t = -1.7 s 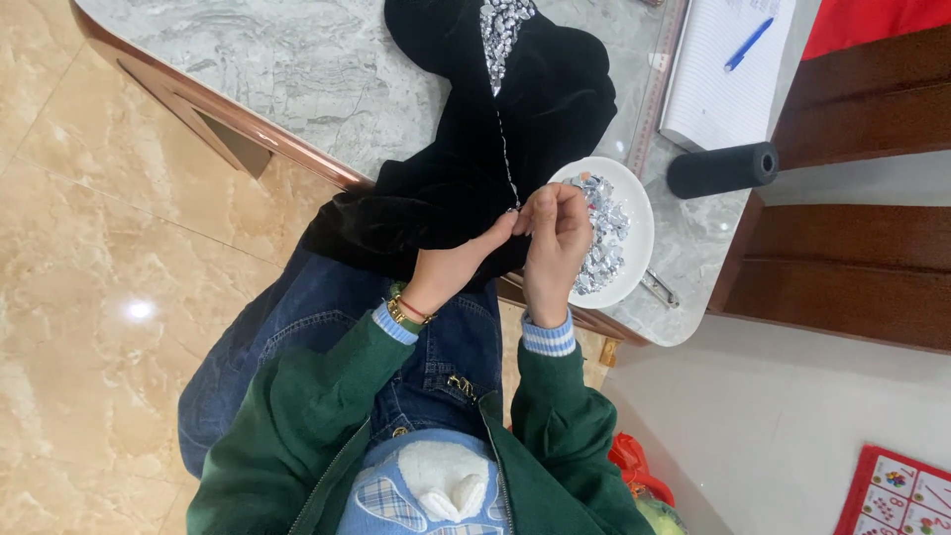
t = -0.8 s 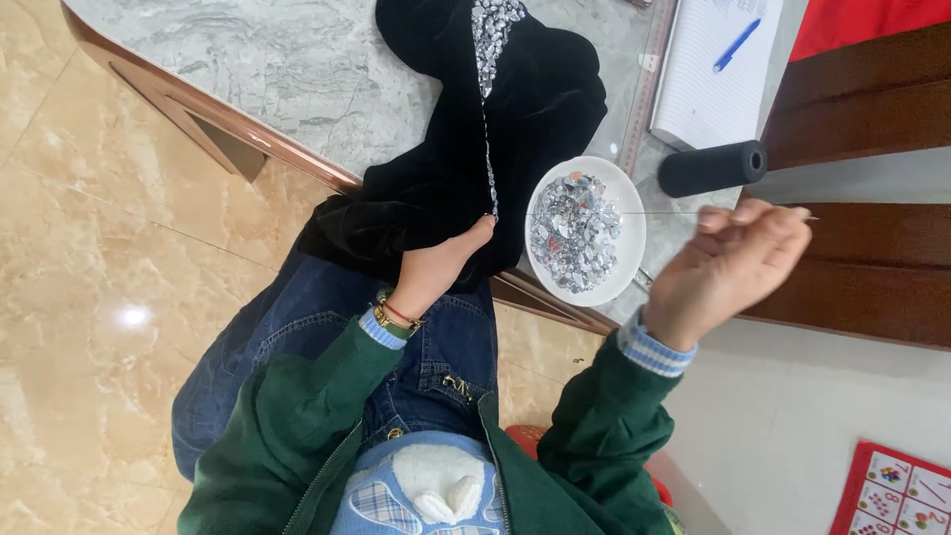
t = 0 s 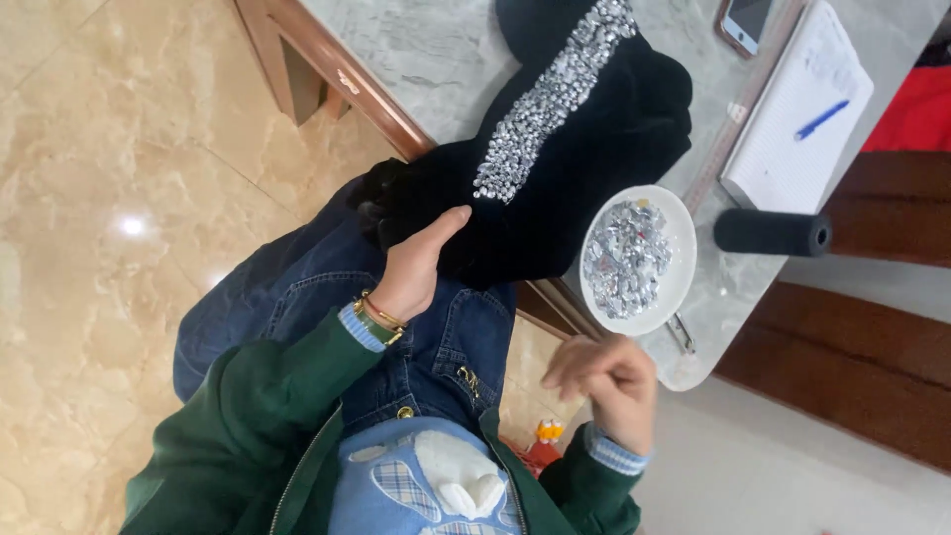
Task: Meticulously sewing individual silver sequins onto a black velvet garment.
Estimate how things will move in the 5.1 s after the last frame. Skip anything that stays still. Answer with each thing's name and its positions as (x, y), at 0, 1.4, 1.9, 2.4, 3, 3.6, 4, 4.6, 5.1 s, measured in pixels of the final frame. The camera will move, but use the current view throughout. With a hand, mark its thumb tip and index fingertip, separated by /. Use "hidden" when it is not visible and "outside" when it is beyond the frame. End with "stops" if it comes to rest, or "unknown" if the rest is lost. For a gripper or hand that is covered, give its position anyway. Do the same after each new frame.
black velvet garment with silver sequins: (542, 156) (535, 144) (534, 144) (536, 142) (532, 140) (528, 138) (527, 140) (529, 110) (516, 113)
left hand: (452, 224)/(464, 208) (464, 217)/(457, 209) (467, 213)/(463, 213) (472, 218)/(460, 217) (472, 213)/(462, 214) (477, 196)/(461, 211) (449, 193)/(428, 194) (431, 160)/(439, 156) (402, 166)/(410, 171)
right hand: (584, 359)/(584, 377) (479, 222)/(476, 221) (471, 233)/(465, 225) (476, 228)/(471, 222) (471, 226)/(466, 220) (471, 228)/(463, 220) (538, 164)/(552, 135) (568, 48)/(607, 19) (490, 205)/(501, 172)

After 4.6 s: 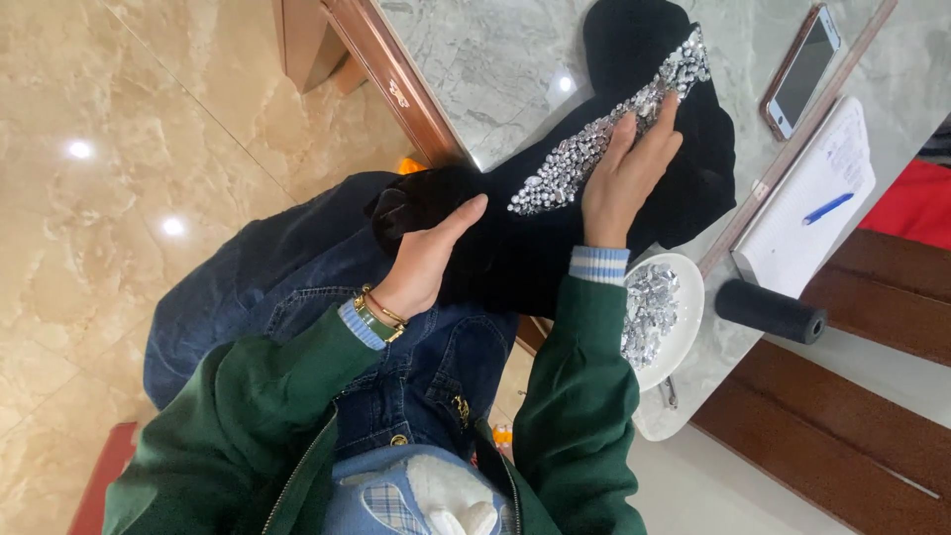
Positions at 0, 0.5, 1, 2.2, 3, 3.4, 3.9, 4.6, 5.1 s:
sewing needle with thread: hidden hidden hidden hidden (506, 211) (509, 222) (511, 236) (527, 230) (510, 228)
left hand: (478, 209)/(479, 196) (448, 210)/(450, 211) (489, 230)/(480, 212) (505, 231)/(479, 200) (500, 221)/(476, 188) (482, 218)/(458, 190) (506, 221)/(476, 188) (486, 219)/(459, 192) (500, 221)/(472, 187)
right hand: (634, 118)/(676, 95) (526, 260)/(546, 232) (521, 265)/(541, 240) (536, 271)/(540, 262) (512, 214)/(514, 210) (570, 249)/(564, 236) (518, 243)/(517, 233) (538, 235)/(535, 238) (532, 240)/(525, 233)

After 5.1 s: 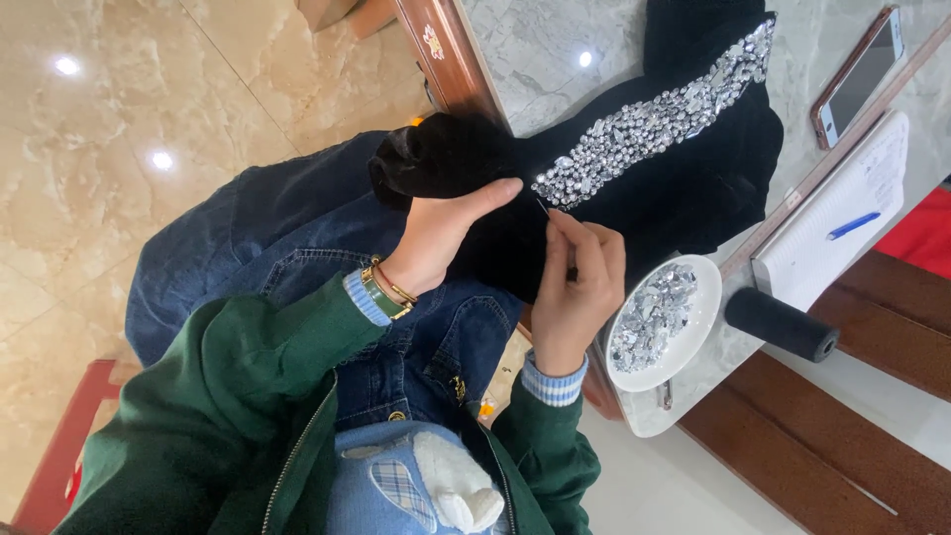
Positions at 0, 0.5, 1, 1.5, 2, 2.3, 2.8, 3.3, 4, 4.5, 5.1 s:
black velvet garment with silver sequins: (621, 165) (621, 164) (619, 167) (631, 174) (648, 178) (650, 180) (649, 181) (643, 178) (625, 173) (629, 177) (636, 177)
left hand: (531, 197)/(500, 155) (535, 200)/(503, 162) (534, 206)/(496, 160) (471, 211)/(484, 175) (538, 228)/(518, 179) (532, 222)/(513, 176) (531, 213)/(514, 168) (525, 205)/(505, 169) (493, 195)/(481, 185) (518, 209)/(497, 180) (530, 201)/(508, 171)
right hand: (564, 223)/(558, 214) (552, 215)/(548, 203) (555, 211)/(545, 201) (417, 288)/(406, 261) (442, 267)/(433, 238) (466, 261)/(459, 241) (469, 278)/(462, 259) (470, 290)/(463, 271) (459, 300)/(453, 282) (453, 305)/(449, 287) (446, 304)/(443, 286)

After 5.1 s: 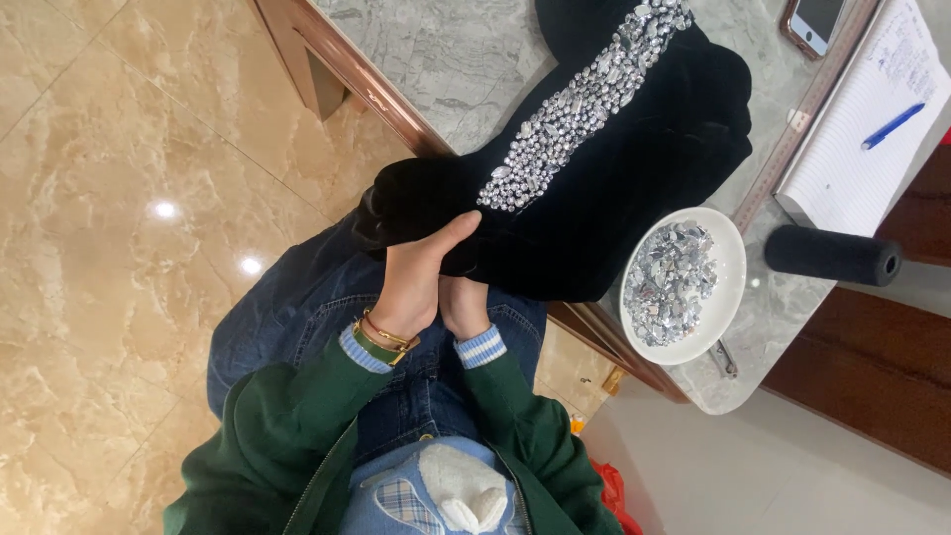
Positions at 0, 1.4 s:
left hand: (476, 211)/(458, 189) (457, 226)/(457, 220)

